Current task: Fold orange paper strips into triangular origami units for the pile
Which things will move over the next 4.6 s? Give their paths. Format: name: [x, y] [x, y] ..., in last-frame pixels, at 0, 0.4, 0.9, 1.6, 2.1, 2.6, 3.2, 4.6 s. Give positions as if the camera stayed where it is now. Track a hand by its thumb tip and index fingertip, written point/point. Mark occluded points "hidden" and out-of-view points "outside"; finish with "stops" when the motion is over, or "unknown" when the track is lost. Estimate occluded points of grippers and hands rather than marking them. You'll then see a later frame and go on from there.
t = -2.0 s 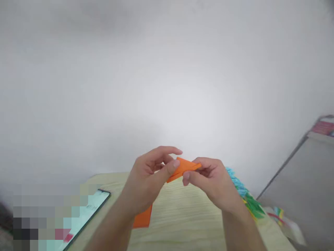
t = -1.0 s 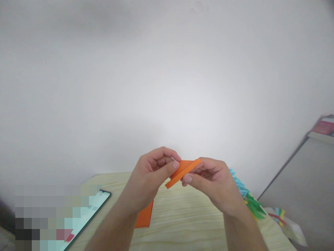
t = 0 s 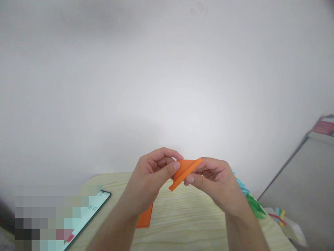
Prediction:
folded orange paper: [185, 171] [189, 170] [194, 176] [190, 179] [183, 176] [186, 163] [189, 169] [189, 175]
left hand: [182, 163]/[183, 162] [185, 165]/[186, 161] [188, 178]/[191, 165] [186, 172]/[188, 168] [183, 164]/[182, 172] [183, 164]/[183, 159] [180, 168]/[183, 166] [172, 169]/[183, 169]
right hand: [186, 180]/[183, 173] [190, 174]/[191, 178] [191, 169]/[186, 175] [185, 173]/[188, 168] [184, 173]/[184, 177] [189, 166]/[187, 168] [191, 171]/[191, 169] [195, 167]/[194, 167]

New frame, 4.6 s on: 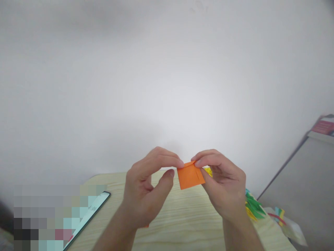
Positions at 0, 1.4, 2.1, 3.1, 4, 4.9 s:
folded orange paper: [190, 176] [192, 174] [194, 175] [190, 159] [189, 164] [186, 168]
left hand: [173, 170]/[184, 169] [180, 175]/[190, 171] [180, 176]/[191, 171] [182, 164]/[182, 172] [182, 167]/[180, 170] [179, 166]/[177, 175]
right hand: [197, 167]/[196, 168] [193, 173]/[193, 168] [192, 172]/[193, 168] [190, 170]/[191, 181] [197, 164]/[193, 171] [192, 171]/[188, 162]

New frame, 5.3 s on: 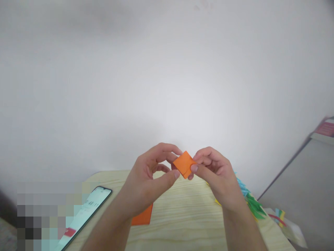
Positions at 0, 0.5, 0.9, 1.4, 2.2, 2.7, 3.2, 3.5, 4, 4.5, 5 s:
folded orange paper: [185, 164] [186, 164] [185, 162] [185, 164] [185, 162] [185, 163] [189, 165] [189, 166] [186, 165] [189, 167] [192, 176]
left hand: [180, 169]/[181, 157] [181, 168]/[180, 164] [181, 171]/[184, 163] [181, 171]/[184, 164] [175, 169]/[176, 165] [176, 167]/[173, 166] [179, 168]/[176, 167] [179, 169]/[177, 169] [177, 164]/[174, 165] [179, 165]/[177, 168] [184, 170]/[186, 170]
right hand: [192, 166]/[195, 161] [193, 173]/[191, 164] [192, 170]/[190, 162] [190, 170]/[189, 163] [195, 168]/[198, 164] [195, 162]/[200, 163] [186, 170]/[186, 162] [187, 169]/[186, 172] [190, 167]/[186, 169] [187, 170]/[186, 171] [187, 178]/[191, 186]

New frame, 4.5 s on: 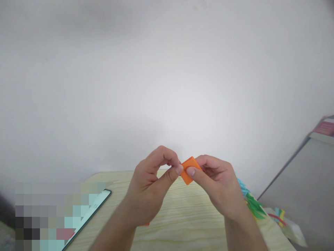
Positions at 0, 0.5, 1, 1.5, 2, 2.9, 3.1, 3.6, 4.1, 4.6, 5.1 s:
folded orange paper: [189, 169] [193, 178] [195, 162] [190, 164] [190, 162] [184, 157] [185, 157] [185, 158] [186, 158] [188, 159] [190, 163]
left hand: [179, 167]/[178, 170] [185, 172]/[187, 172] [184, 171]/[182, 178] [181, 167]/[182, 158] [183, 165]/[184, 163] [177, 167]/[176, 166] [178, 167]/[178, 167] [181, 170]/[185, 167] [181, 165]/[179, 161] [181, 165]/[179, 163] [181, 168]/[183, 169]
right hand: [187, 172]/[186, 173] [188, 179]/[192, 188] [193, 166]/[192, 168] [190, 169]/[191, 172] [192, 168]/[191, 163] [194, 166]/[195, 164] [195, 164]/[194, 162] [194, 166]/[187, 163] [193, 164]/[194, 161] [192, 163]/[195, 155] [191, 167]/[192, 153]

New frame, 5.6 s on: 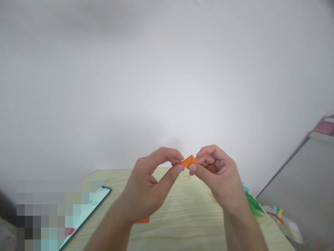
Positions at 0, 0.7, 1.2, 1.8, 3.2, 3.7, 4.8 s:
folded orange paper: [189, 162] [187, 162] [190, 167] [184, 165] [181, 169] [179, 172] [185, 166]
left hand: [180, 169]/[183, 163] [175, 168]/[179, 169] [187, 169]/[183, 175] [182, 166]/[179, 175] [179, 167]/[177, 172] [178, 165]/[177, 173] [182, 161]/[179, 169]
right hand: [192, 165]/[199, 158] [190, 164]/[198, 163] [190, 169]/[199, 166] [188, 167]/[188, 174] [186, 170]/[187, 176] [185, 169]/[185, 173] [188, 167]/[186, 166]

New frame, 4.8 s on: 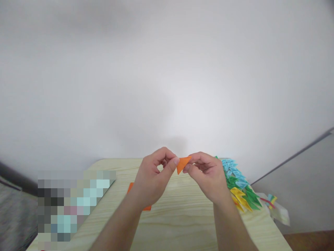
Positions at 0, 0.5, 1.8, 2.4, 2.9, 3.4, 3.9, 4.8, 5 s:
left hand: [179, 159]/[176, 167] [179, 160]/[176, 169] [180, 166]/[181, 165] [174, 164]/[177, 169] [176, 168]/[179, 171] [176, 168]/[178, 173] [174, 159]/[176, 159] [180, 168]/[184, 161] [178, 166]/[181, 168]
right hand: [186, 165]/[184, 165] [184, 166]/[184, 165] [181, 170]/[181, 168] [183, 167]/[181, 165] [182, 168]/[180, 167] [183, 168]/[182, 168] [188, 160]/[189, 160] [185, 171]/[183, 172] [182, 169]/[184, 169]

